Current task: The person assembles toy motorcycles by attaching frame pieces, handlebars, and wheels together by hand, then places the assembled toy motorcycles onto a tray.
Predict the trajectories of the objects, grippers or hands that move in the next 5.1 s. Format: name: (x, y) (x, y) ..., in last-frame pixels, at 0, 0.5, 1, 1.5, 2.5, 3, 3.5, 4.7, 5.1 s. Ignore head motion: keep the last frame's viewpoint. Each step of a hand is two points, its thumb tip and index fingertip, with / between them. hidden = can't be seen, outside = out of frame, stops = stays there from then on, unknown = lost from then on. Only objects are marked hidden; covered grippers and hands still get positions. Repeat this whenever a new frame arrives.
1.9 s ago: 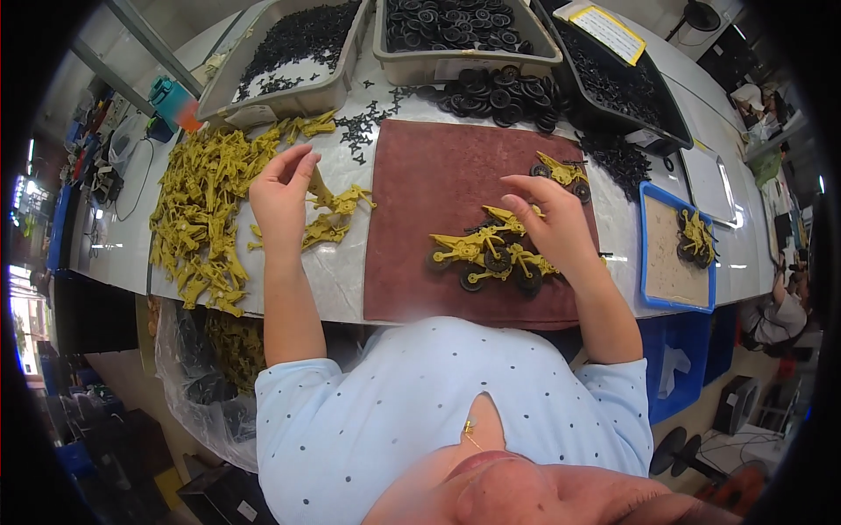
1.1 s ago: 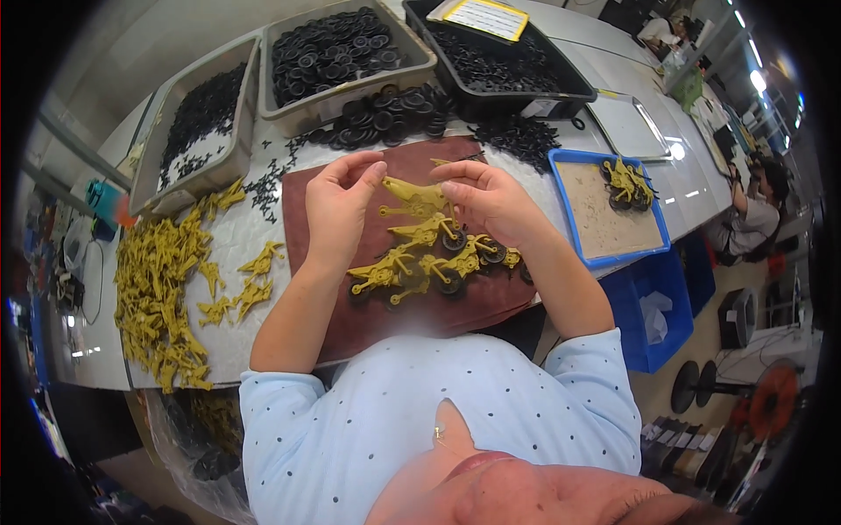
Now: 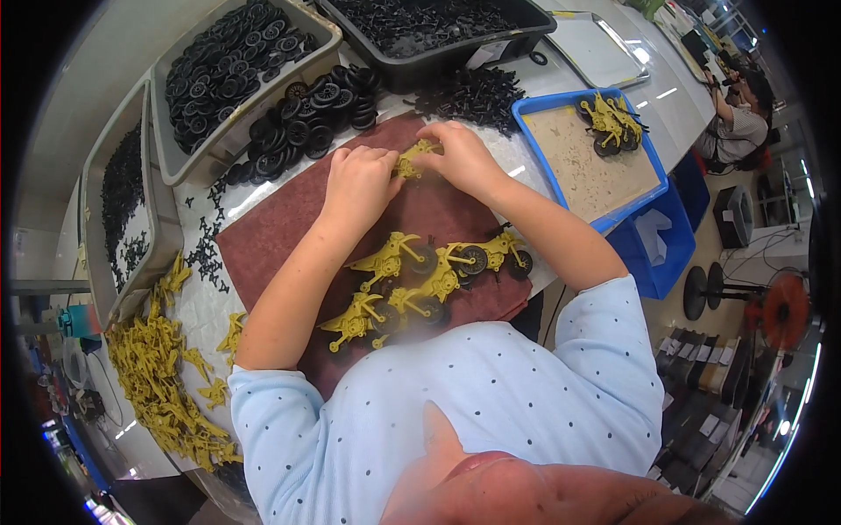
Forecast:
yellow toy motorcycle: (415, 163) (416, 164) (421, 162) (408, 162) (418, 191) (416, 270) (418, 291) (435, 307) (443, 264)
left hand: (396, 180)/(394, 163) (401, 182)/(399, 165) (403, 177)/(399, 162) (404, 172)/(402, 151) (404, 232)/(388, 182) (400, 282)/(387, 255) (374, 272)/(390, 264) (416, 322)/(425, 302) (410, 290)/(422, 269)
right hand: (418, 160)/(424, 135) (418, 162)/(422, 130) (428, 182)/(416, 145) (420, 163)/(416, 153) (429, 187)/(419, 172) (428, 261)/(417, 230) (482, 319)/(435, 216) (447, 294)/(440, 282) (510, 226)/(508, 184)

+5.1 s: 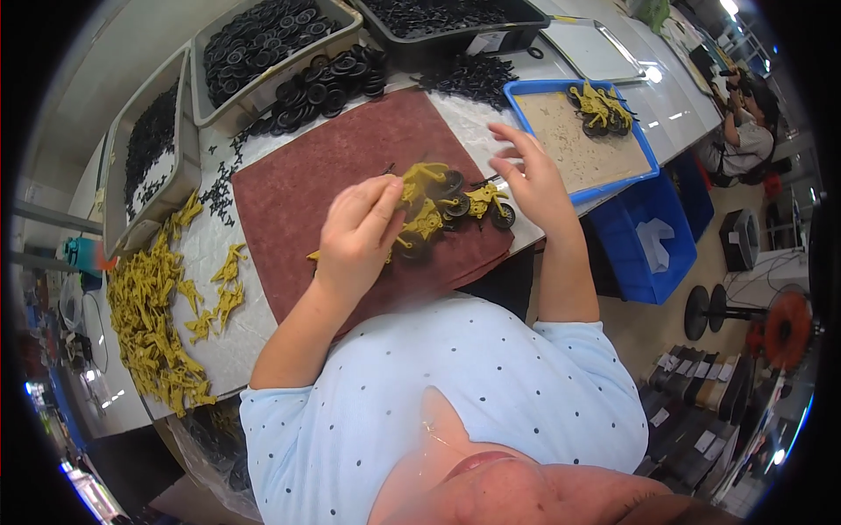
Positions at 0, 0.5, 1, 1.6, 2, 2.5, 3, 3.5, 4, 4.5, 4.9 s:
yellow toy motorcycle: (423, 184) (433, 206) (453, 210) (459, 217) (501, 164) (562, 104) (564, 111) stops
yellow toy motorcycle: (484, 202) (480, 194) (473, 190) (469, 193) (510, 149) (583, 101) (589, 103) stops
yellow toy motorcycle: (449, 207) (456, 204) (462, 201) (462, 204) (508, 156) (575, 101) (578, 105) stops
yellow toy motorcycle: (382, 195) (382, 195) (382, 195) (382, 195) (382, 195) (382, 195) (382, 195) (374, 202) (410, 186) (441, 178) (557, 98)
yellow toy motorcycle: (349, 240) (349, 240) (349, 240) (349, 240) (349, 240) (349, 240) (346, 222) (329, 237) (411, 224) (431, 185) (544, 102)
yellow toy motorcycle: (414, 236) (414, 236) (414, 236) (414, 236) (414, 236) (414, 236) (414, 236) (414, 236) (425, 241) (430, 194) (537, 110)
left hand: (393, 212)/(404, 183) (434, 252)/(442, 205) (421, 248)/(436, 188) (437, 231)/(456, 176) (472, 195)/(487, 127) (474, 196)/(492, 163) (355, 227)/(339, 186) (335, 268)/(307, 212) (390, 255)/(411, 206) (400, 207)/(414, 154) (510, 100)/(535, 78)
right hand: (490, 170)/(489, 133) (480, 200)/(493, 171) (472, 192)/(461, 178) (475, 206)/(469, 171) (533, 155)/(532, 133) (569, 99)/(597, 103) (572, 99)/(616, 99) (385, 189)/(399, 165) (421, 180)/(440, 173) (456, 167)/(443, 173) (546, 103)/(559, 97)

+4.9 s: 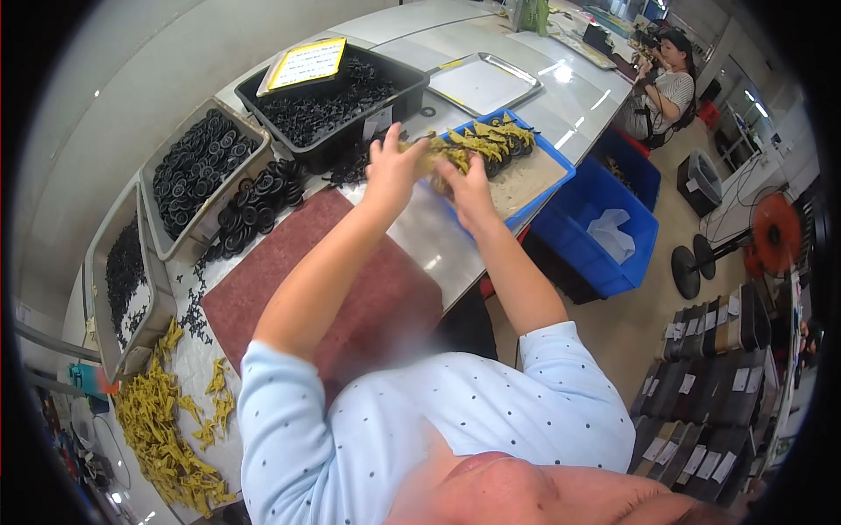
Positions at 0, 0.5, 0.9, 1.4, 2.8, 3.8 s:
yellow toy motorcycle: (444, 154) (460, 158) (467, 152) (453, 162) stops
yellow toy motorcycle: (436, 161) (451, 165) (459, 159) (440, 167) stops
yellow toy motorcycle: (432, 171) (443, 173) (452, 166) (428, 171) stops
left hand: (410, 171)/(424, 141) (434, 156)/(424, 133) (463, 191)/(439, 143) (416, 250)/(398, 197) (205, 416)/(185, 411) (228, 438)/(222, 442)
right hand: (438, 161)/(453, 149) (467, 163)/(473, 175) (484, 165)/(496, 165) (450, 214)/(456, 197) (379, 284)/(372, 270) (372, 284)/(368, 280)

